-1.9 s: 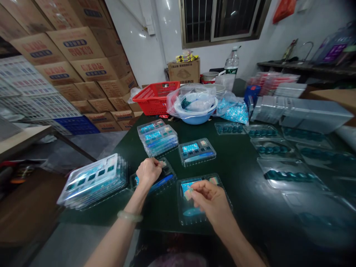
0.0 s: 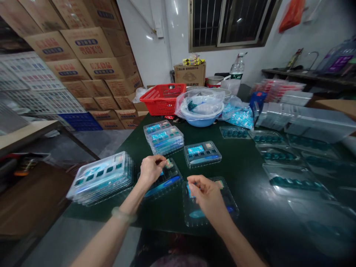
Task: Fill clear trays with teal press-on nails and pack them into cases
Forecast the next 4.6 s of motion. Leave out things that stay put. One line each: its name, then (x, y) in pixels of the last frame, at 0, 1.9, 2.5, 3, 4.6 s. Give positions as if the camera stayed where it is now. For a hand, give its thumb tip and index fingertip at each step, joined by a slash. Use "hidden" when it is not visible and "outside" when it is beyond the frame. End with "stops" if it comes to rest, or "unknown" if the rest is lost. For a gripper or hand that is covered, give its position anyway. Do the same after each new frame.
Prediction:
clear tray of teal nails: (235, 133) (231, 126) (160, 200) hidden hidden
left hand: (166, 162)/(167, 164) (197, 177)/(195, 168) (152, 208)/(157, 174) unknown
right hand: (191, 185)/(187, 181) (237, 136)/(235, 138) (169, 226)/(169, 235) (211, 229)/(203, 217) (261, 223)/(255, 213)

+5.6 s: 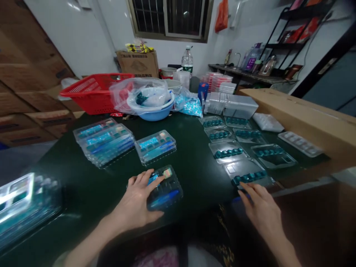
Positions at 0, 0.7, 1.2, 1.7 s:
clear case with blue nail tools: (160, 189) (148, 198) stops
clear tray of teal nails: (249, 177) (226, 181) (192, 184) hidden
left hand: (158, 210)/(164, 176) (187, 236)/(191, 217) unknown
right hand: (240, 192)/(239, 184) (226, 205)/(219, 204) (189, 230)/(180, 229) (136, 220)/(123, 214)

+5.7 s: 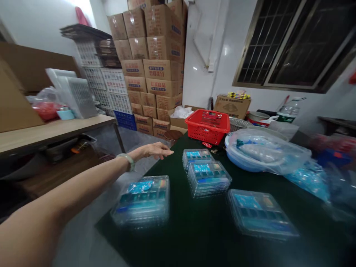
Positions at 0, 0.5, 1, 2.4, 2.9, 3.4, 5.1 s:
tall stack of clear nail cases: (144, 200) (152, 217) (156, 240) hidden hidden outside outside
left hand: (174, 153)/(172, 154) (155, 200)/(152, 204) (164, 216)/(162, 225) unknown

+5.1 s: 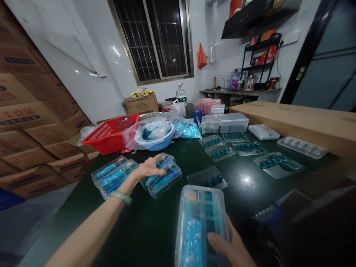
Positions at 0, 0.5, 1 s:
clear case with blue nail tools: hidden (174, 199) (176, 219)
tall stack of clear nail cases: (201, 228) (178, 230) (174, 233)
right hand: (218, 230)/(211, 205) (189, 221)/(202, 199) (186, 221)/(199, 200)

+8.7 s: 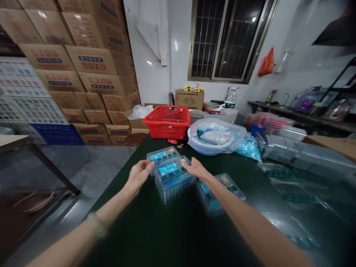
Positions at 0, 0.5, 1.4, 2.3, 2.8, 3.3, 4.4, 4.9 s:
tall stack of clear nail cases: (175, 178) (160, 214) (160, 262) (148, 249) (153, 261) outside (133, 252) (197, 259)
short stack of clear nail cases: (220, 193) (220, 193) (220, 193) (206, 203) (210, 221) (208, 221) (208, 221) (213, 219)
left hand: (155, 160)/(152, 161) (143, 204)/(138, 208) (164, 243)/(159, 246) (125, 247)/(124, 248) (127, 256)/(132, 260) unknown
right hand: (183, 161)/(189, 159) (166, 191)/(169, 190) (181, 246)/(178, 238) (212, 197)/(212, 180) (213, 265)/(192, 247) outside (235, 217)/(232, 200) (229, 242)/(221, 229)

